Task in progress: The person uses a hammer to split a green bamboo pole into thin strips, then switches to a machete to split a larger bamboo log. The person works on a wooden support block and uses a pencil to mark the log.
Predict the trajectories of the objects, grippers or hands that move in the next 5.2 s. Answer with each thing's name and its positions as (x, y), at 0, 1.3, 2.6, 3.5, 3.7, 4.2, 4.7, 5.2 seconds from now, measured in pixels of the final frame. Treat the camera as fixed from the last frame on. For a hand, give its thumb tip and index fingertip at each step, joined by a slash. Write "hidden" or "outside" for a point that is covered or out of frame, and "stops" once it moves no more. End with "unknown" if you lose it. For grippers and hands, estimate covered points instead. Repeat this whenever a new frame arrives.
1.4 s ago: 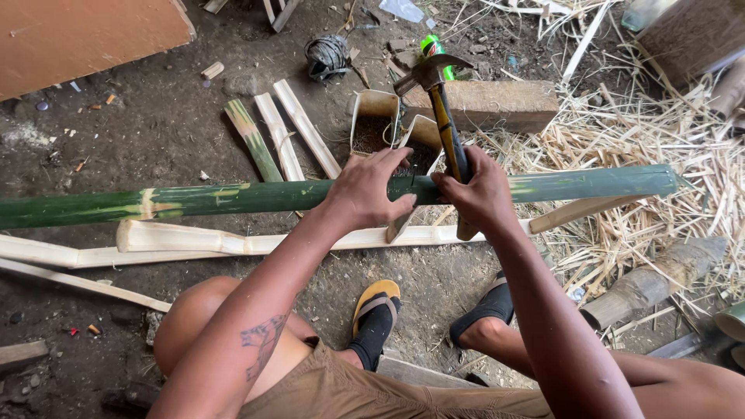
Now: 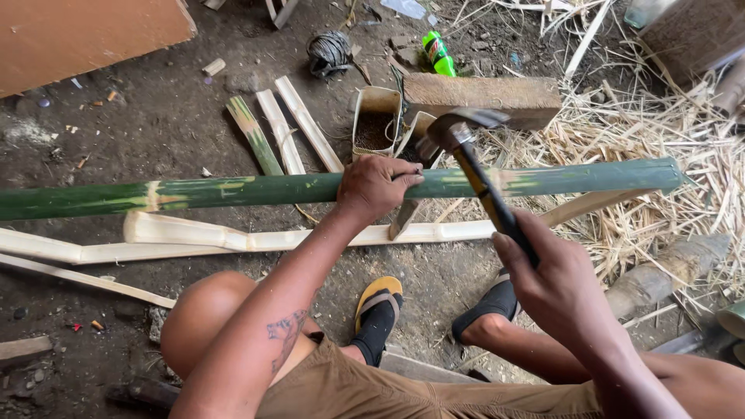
claw hammer with yellow and black handle: (480, 180) (437, 190) (436, 184) (438, 184) (443, 176) (471, 248) (486, 189) (483, 179)
long green bamboo slat frame with crosspieces: (332, 187) (345, 237) (351, 246) (347, 226) (350, 208) (341, 187) (338, 187) (332, 182)
left hand: (421, 173)/(420, 165) (424, 251)/(414, 205) (428, 244)/(416, 204) (418, 231)/(421, 192) (425, 217)/(425, 175) (401, 193)/(390, 185) (395, 188)/(391, 187) (401, 192)/(395, 179)
right hand: (494, 234)/(499, 224) (415, 247)/(417, 237) (415, 235)/(417, 220) (415, 232)/(421, 228) (423, 228)/(424, 222) (466, 271)/(472, 269) (513, 237)/(524, 242) (506, 214)/(518, 223)

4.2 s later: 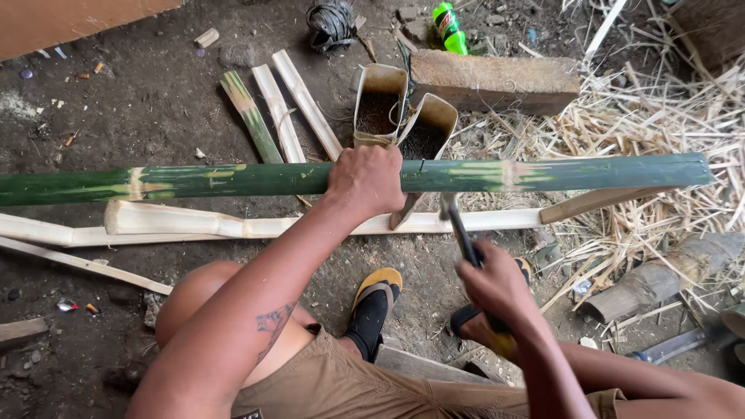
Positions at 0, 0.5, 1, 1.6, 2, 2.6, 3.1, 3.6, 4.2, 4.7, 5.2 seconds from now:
claw hammer with yellow and black handle: (466, 247) (481, 185) (479, 176) (636, 118) (662, 151) (534, 140) (459, 263) (443, 248) stops
long green bamboo slat frame with crosspieces: (332, 178) (328, 177) (322, 172) (326, 173) (325, 173) (333, 169) (333, 168) (337, 151) (330, 154) (332, 150) (333, 160)
left hand: (395, 185)/(384, 176) (389, 180)/(385, 178) (395, 184)/(389, 170) (391, 183)/(385, 175) (391, 183)/(386, 176) (401, 183)/(387, 176) (424, 181)/(420, 153) (435, 145)/(423, 142) (431, 151)/(407, 161) (422, 127)/(425, 122) (429, 138)/(429, 126)
right hand: (460, 268)/(467, 266) (510, 238)/(522, 243) (503, 214)/(516, 224) (592, 191)/(559, 199) (588, 201)/(556, 211) (538, 195)/(528, 212) (481, 283)/(493, 278) (414, 162)/(413, 161) (400, 150)/(403, 155) (439, 173)/(438, 170) (427, 132)/(441, 100)

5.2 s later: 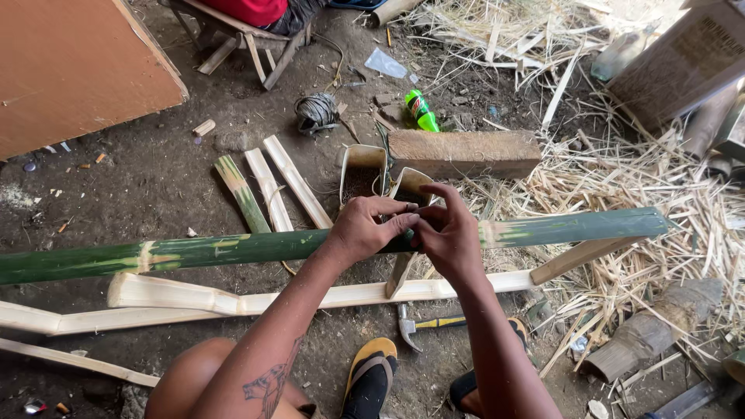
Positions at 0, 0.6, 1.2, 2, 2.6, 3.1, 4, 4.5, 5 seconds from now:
claw hammer with yellow and black handle: (438, 324) (438, 324) (445, 331) (504, 251) (476, 269) (477, 269) (470, 256) (518, 249) (537, 273)
long green bamboo slat frame with crosspieces: (326, 243) (346, 244) (335, 239) (327, 234) (328, 243) (326, 238) stops
small nail: (414, 214) (414, 210) (419, 222) (415, 224) (415, 233) (415, 233) (415, 233) (415, 233) hidden
left hand: (410, 219)/(410, 207) (413, 216)/(411, 216) (421, 221)/(417, 214) (419, 231)/(419, 218) (406, 266)/(402, 211) (391, 249)/(375, 244) (383, 247)/(375, 238) stops
right hand: (409, 214)/(418, 186) (448, 325)/(440, 307) (473, 367)/(477, 356) (520, 320)/(510, 313) (489, 309)/(480, 329) (497, 316)/(492, 335) (491, 306)/(496, 322) (538, 312)/(521, 327) (509, 315)/(498, 326)

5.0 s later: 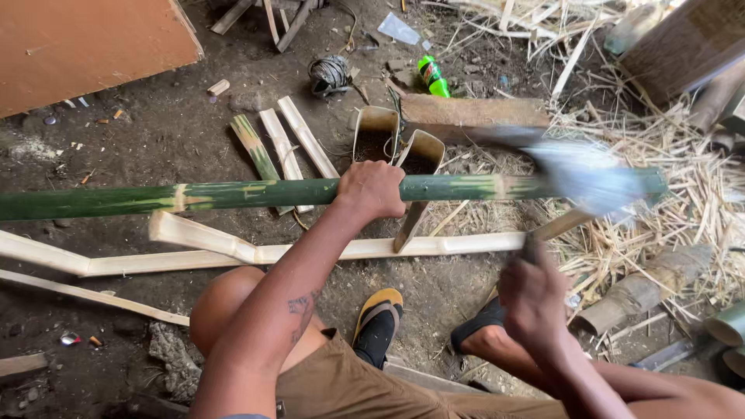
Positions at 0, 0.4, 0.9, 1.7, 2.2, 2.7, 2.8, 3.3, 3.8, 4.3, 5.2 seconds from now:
claw hammer with yellow and black handle: (547, 215) (468, 220) (457, 279) (420, 297) stops
long green bamboo slat frame with crosspieces: (340, 191) (339, 192) (333, 183) (429, 180) (479, 192) (475, 175) (478, 177) (477, 173) (469, 186) (467, 191) (453, 191)
short pale bamboo crosspiece: (201, 237) (201, 237) (201, 237) (201, 237) (308, 222) (400, 209) (403, 210) (397, 210) (400, 214) hidden hidden
left hand: (394, 204)/(387, 196) (398, 205)/(389, 195) (352, 204)/(353, 184) (421, 189)/(418, 181) (505, 204)/(505, 174) (389, 193)/(394, 179) (388, 193)/(387, 184) (380, 199)/(381, 188) (402, 226)/(396, 178) (405, 215)/(393, 190) (406, 214)/(396, 196)
right hand: (515, 261)/(503, 273) (484, 258)/(490, 283) (470, 298)/(475, 299) (376, 252)/(380, 231) (391, 243)/(391, 231) (386, 218)/(388, 209) (389, 219)/(390, 212) (386, 221)/(387, 210) (380, 213)/(386, 195) (383, 207)/(382, 202) (409, 219)/(406, 192)

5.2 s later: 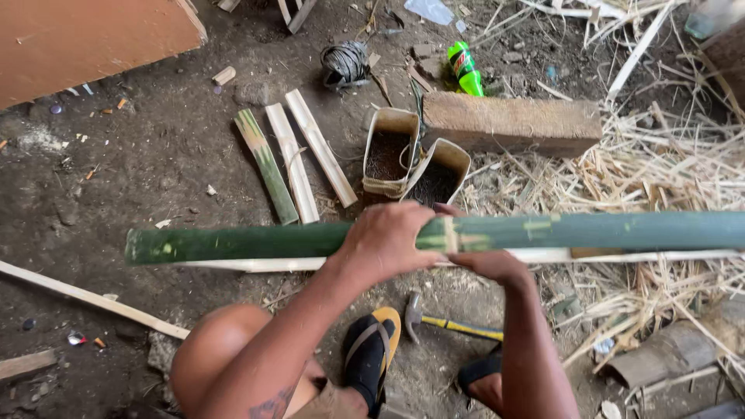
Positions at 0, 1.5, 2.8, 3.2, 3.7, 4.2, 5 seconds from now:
claw hammer with yellow and black handle: (452, 326) (452, 326) (521, 323) (506, 253) (532, 244) (509, 248) (618, 305)
long green bamboo slat frame with crosspieces: (495, 233) (505, 218) (519, 213) (539, 206) (539, 207) (533, 207) (522, 210)
small nail: hidden (460, 271) (430, 190) (432, 192) (438, 192) hidden hidden
left hand: (436, 263)/(426, 239) (440, 233)/(448, 196) (435, 193)/(430, 191) (439, 197)/(433, 186) (441, 198)/(437, 188) (427, 239)/(412, 203) (433, 240)/(398, 213)
right hand: (439, 253)/(438, 220) (470, 272)/(469, 266) (535, 381)/(541, 387) (528, 325)/(536, 322) (537, 297)/(550, 305) (529, 290)/(541, 303) (567, 327)/(561, 325)

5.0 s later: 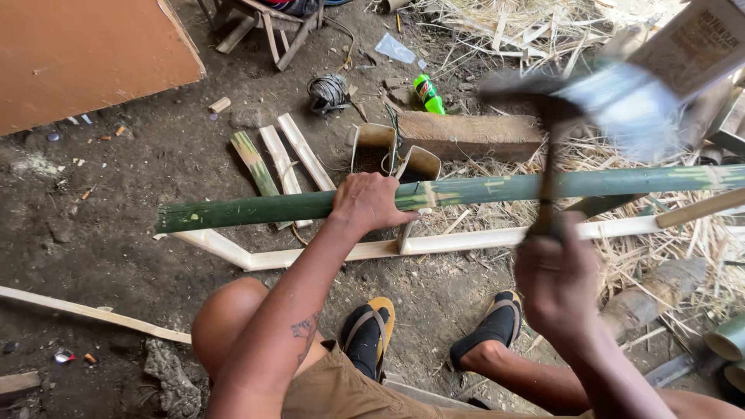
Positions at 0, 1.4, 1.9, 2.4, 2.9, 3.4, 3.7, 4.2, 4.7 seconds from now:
claw hammer with yellow and black handle: (549, 175) (497, 189) (459, 216) (447, 311) stops
long green bamboo slat frame with crosspieces: (487, 189) (484, 193) (481, 191) (474, 192) (456, 185) (452, 179) (468, 174) (486, 187) (489, 190)
small nail: hidden hidden hidden hidden hidden hidden (443, 224) (430, 204) (415, 181)
left hand: (417, 221)/(385, 203) (416, 221)/(384, 207) (416, 222)/(381, 209) (416, 185)/(406, 192) (416, 177)/(408, 191) (406, 170)/(401, 176) (414, 180)/(418, 174) (415, 182)/(412, 185) (417, 185)/(413, 178)
right hand: (527, 234)/(524, 242) (504, 235)/(505, 247) (484, 252)/(493, 270) (468, 323)/(466, 316) (391, 204)/(393, 199) (412, 207)/(412, 199) (454, 233)/(443, 223) (438, 232)/(446, 221) (468, 319)/(476, 323)

